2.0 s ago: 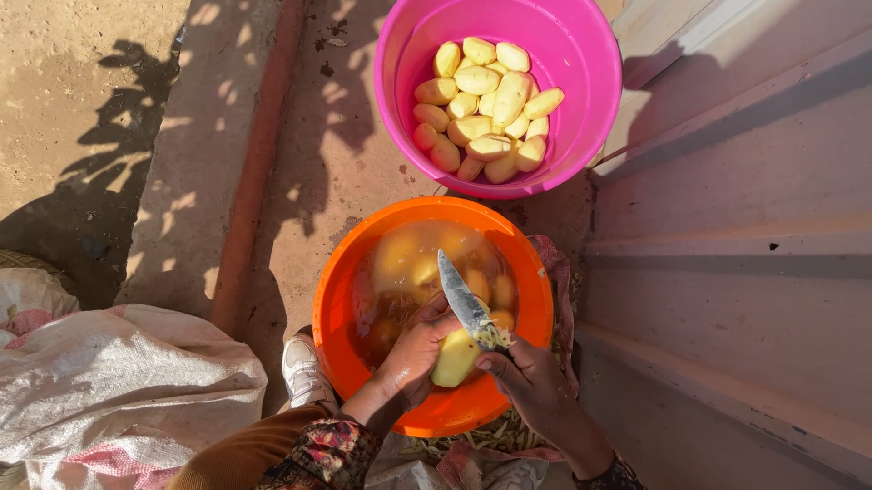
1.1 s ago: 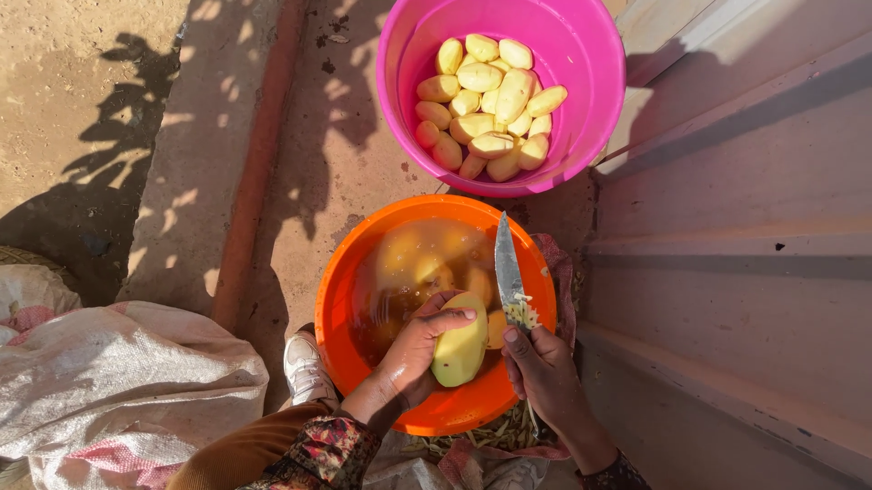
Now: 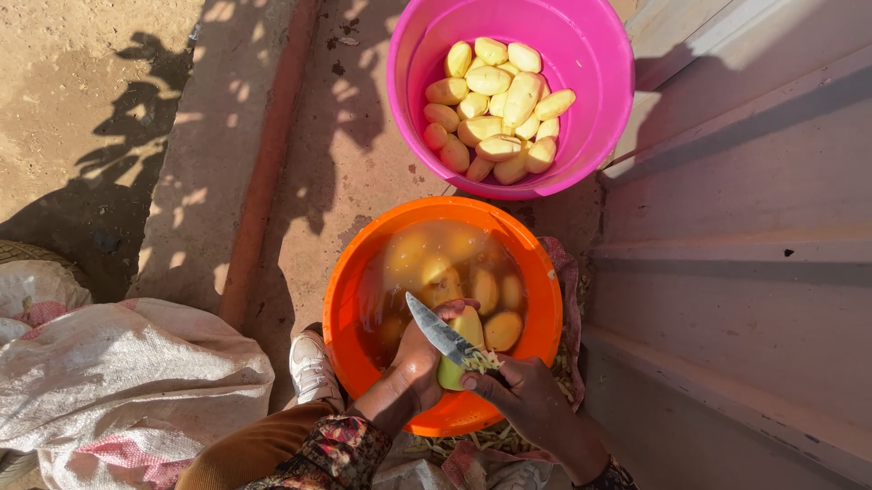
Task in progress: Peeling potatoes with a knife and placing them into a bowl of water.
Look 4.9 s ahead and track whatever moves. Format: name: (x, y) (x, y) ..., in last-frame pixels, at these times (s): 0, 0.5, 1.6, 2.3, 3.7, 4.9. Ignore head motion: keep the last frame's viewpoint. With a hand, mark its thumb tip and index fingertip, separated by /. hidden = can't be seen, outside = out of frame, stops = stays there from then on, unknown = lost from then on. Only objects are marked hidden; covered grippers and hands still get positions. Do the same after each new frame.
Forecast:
kitchen knife with black handle: (473, 358) (475, 358) (501, 336) (511, 326) (524, 315) (492, 340)
peeled oval potato: (459, 350) (457, 354) (455, 320) (462, 334) (450, 69) (450, 69)
left hand: (459, 308)/(470, 312) (448, 309)/(467, 311) (437, 299)/(442, 289) (465, 292)/(476, 284) (417, 267)/(417, 265) (465, 324)/(479, 321)
right hand: (466, 380)/(507, 396) (471, 376)/(478, 381) (503, 344)/(498, 387) (505, 353)/(494, 359) (514, 340)/(518, 369) (488, 361)/(492, 380)

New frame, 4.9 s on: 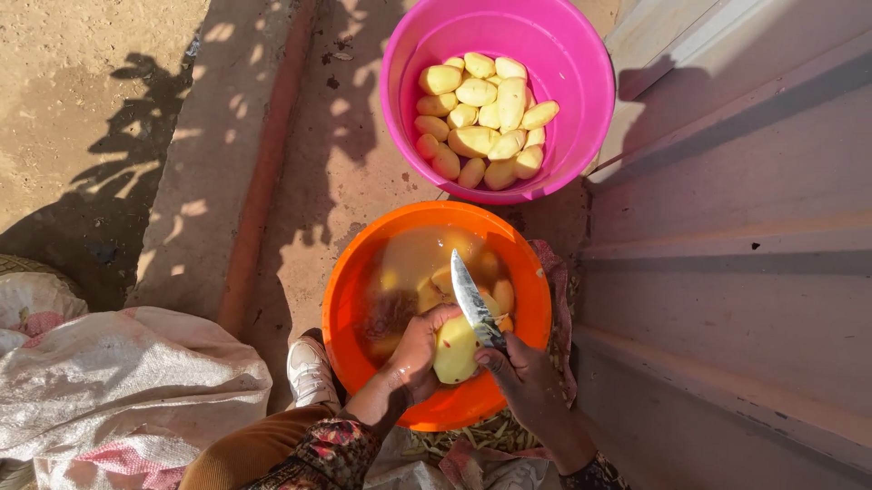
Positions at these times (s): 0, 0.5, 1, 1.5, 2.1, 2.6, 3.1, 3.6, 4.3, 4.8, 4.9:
kitchen knife with black handle: (488, 332) (488, 329) (477, 342) (473, 347) (474, 345) (480, 337) (492, 341) (476, 348) (508, 353) (503, 369) (496, 375)
large peeled potato with dark spots: (455, 350) (453, 331) (457, 350) (459, 343) (456, 350) (460, 344) (460, 337) (463, 339) (416, 302) (412, 309) (409, 312)
left hand: (462, 319)/(475, 316) (451, 294)/(464, 301) (452, 327)/(476, 320) (459, 315)/(473, 315) (449, 331)/(470, 324) (461, 328)/(477, 315) (461, 310)/(477, 305) (466, 309)/(465, 296) (424, 266)/(432, 276) (429, 274)/(433, 278) (430, 278)/(425, 287)
right hand: (485, 352)/(489, 370) (485, 352)/(482, 352) (472, 362)/(471, 368) (476, 363)/(483, 383) (468, 366)/(481, 387) (478, 361)/(475, 371) (491, 358)/(489, 400) (470, 369)/(482, 386) (508, 364)/(546, 392) (505, 381)/(541, 407) (499, 387)/(533, 414)

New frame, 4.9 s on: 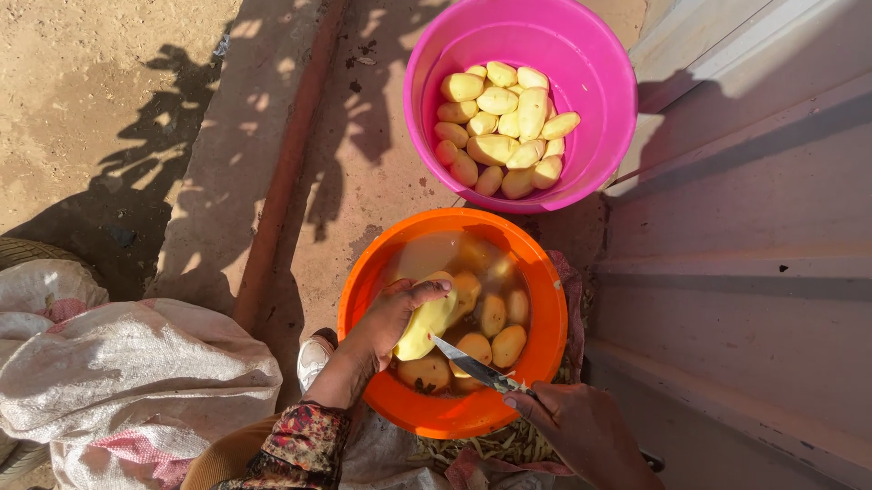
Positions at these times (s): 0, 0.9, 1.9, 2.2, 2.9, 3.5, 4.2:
kitchen knife with black handle: (507, 385) (487, 392) (517, 350) (502, 351) (483, 358) (502, 348) (491, 373)
large peeled potato with dark spots: (424, 318) (425, 295) (461, 340) (465, 342) (467, 347) (464, 343) (464, 368)
left hand: (446, 286)/(439, 293) (431, 258)/(428, 265) (458, 299)/(433, 301) (472, 304)/(480, 300) (471, 311)/(483, 319) (461, 294)/(476, 300) (472, 326)/(485, 323)
right hand: (510, 397)/(543, 426) (490, 394)/(513, 443) (505, 358)/(494, 375) (493, 372)/(497, 387) (480, 377)/(498, 403) (498, 370)/(496, 389) (482, 385)/(515, 406)

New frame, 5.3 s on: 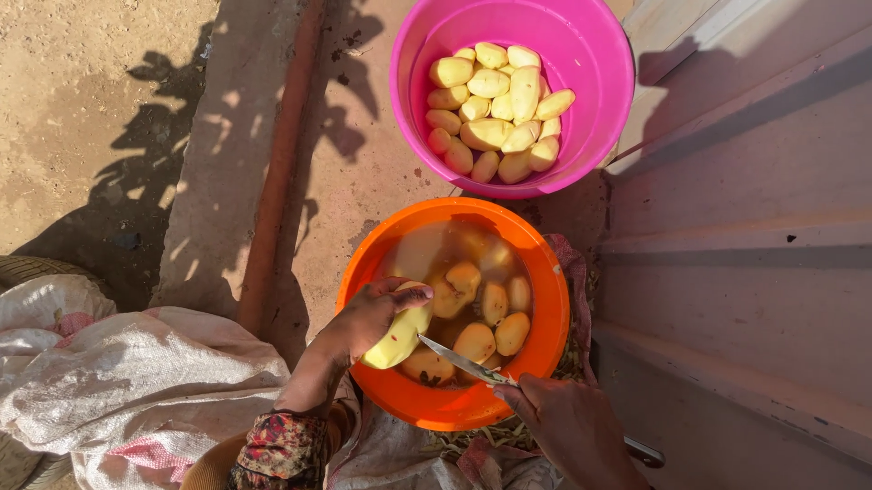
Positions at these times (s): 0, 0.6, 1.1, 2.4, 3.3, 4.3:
kitchen knife with black handle: (504, 382) (508, 380) (498, 377) (526, 327) (518, 332) (476, 372)
large peeled potato with dark spots: (396, 331) (407, 312) (420, 292) (474, 343) (478, 347) (465, 337)
left hand: (430, 294)/(432, 291) (428, 277)/(436, 272) (447, 284)/(429, 254) (468, 325)/(479, 321) (476, 324)/(486, 302) (473, 300)/(484, 304)
right hand: (502, 392)/(531, 414) (511, 392)/(542, 422) (498, 386)/(534, 419) (505, 343)/(508, 342) (509, 346)/(504, 337) (472, 385)/(506, 402)

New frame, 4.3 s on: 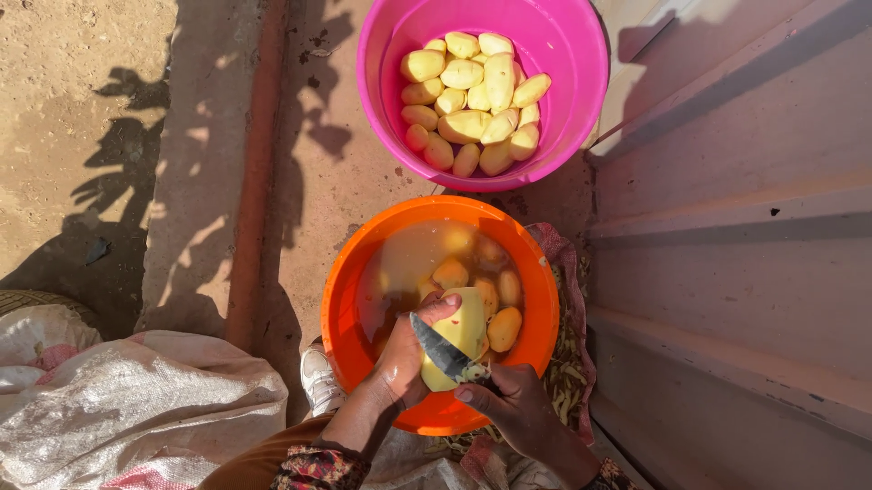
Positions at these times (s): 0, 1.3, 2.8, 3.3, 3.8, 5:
kitchen knife with black handle: (469, 372) (507, 329) (496, 338) (480, 360) (487, 349) (511, 371)
large peeled potato with dark spots: (454, 338) (469, 356) (459, 362) (460, 347) (460, 350) (402, 325)
left hand: (459, 299)/(471, 302) (472, 313)/(480, 304) (468, 320)/(478, 306) (465, 313)/(475, 306) (473, 315)/(478, 302) (422, 287)/(426, 281)
right hand: (464, 385)/(501, 399) (496, 352)/(508, 369) (493, 361)/(505, 380) (480, 374)/(521, 389) (482, 373)/(505, 385) (516, 380)/(557, 398)

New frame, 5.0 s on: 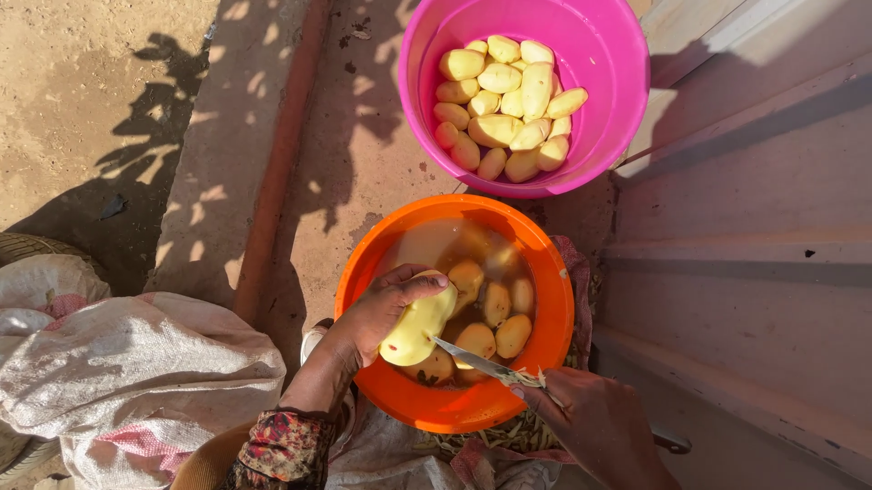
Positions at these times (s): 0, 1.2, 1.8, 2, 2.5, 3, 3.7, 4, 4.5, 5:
kitchen knife with black handle: (518, 380) (474, 380) (519, 341) (512, 339) (485, 350) (491, 345) (478, 361) (483, 350) (477, 359) (472, 364)
large peeled potato with dark spots: (417, 321) (418, 271) (456, 325) (465, 336) (458, 330) stops
left hand: (442, 285)/(445, 280) (449, 277)/(404, 251) (455, 280)/(450, 285) (458, 292)/(460, 299) (459, 301)/(444, 304) (453, 294)/(446, 294) (464, 288)/(459, 297) (465, 290)/(448, 290) (463, 291)/(467, 302) (458, 295)/(453, 294)
right hand: (522, 390)/(561, 412) (478, 382)/(482, 437) (508, 350)/(495, 365) (501, 347)/(492, 346) (468, 373)/(474, 379) (477, 369)/(506, 392) (472, 375)/(508, 399) (478, 371)/(474, 381) (465, 377)/(503, 397) (465, 379)/(492, 397)

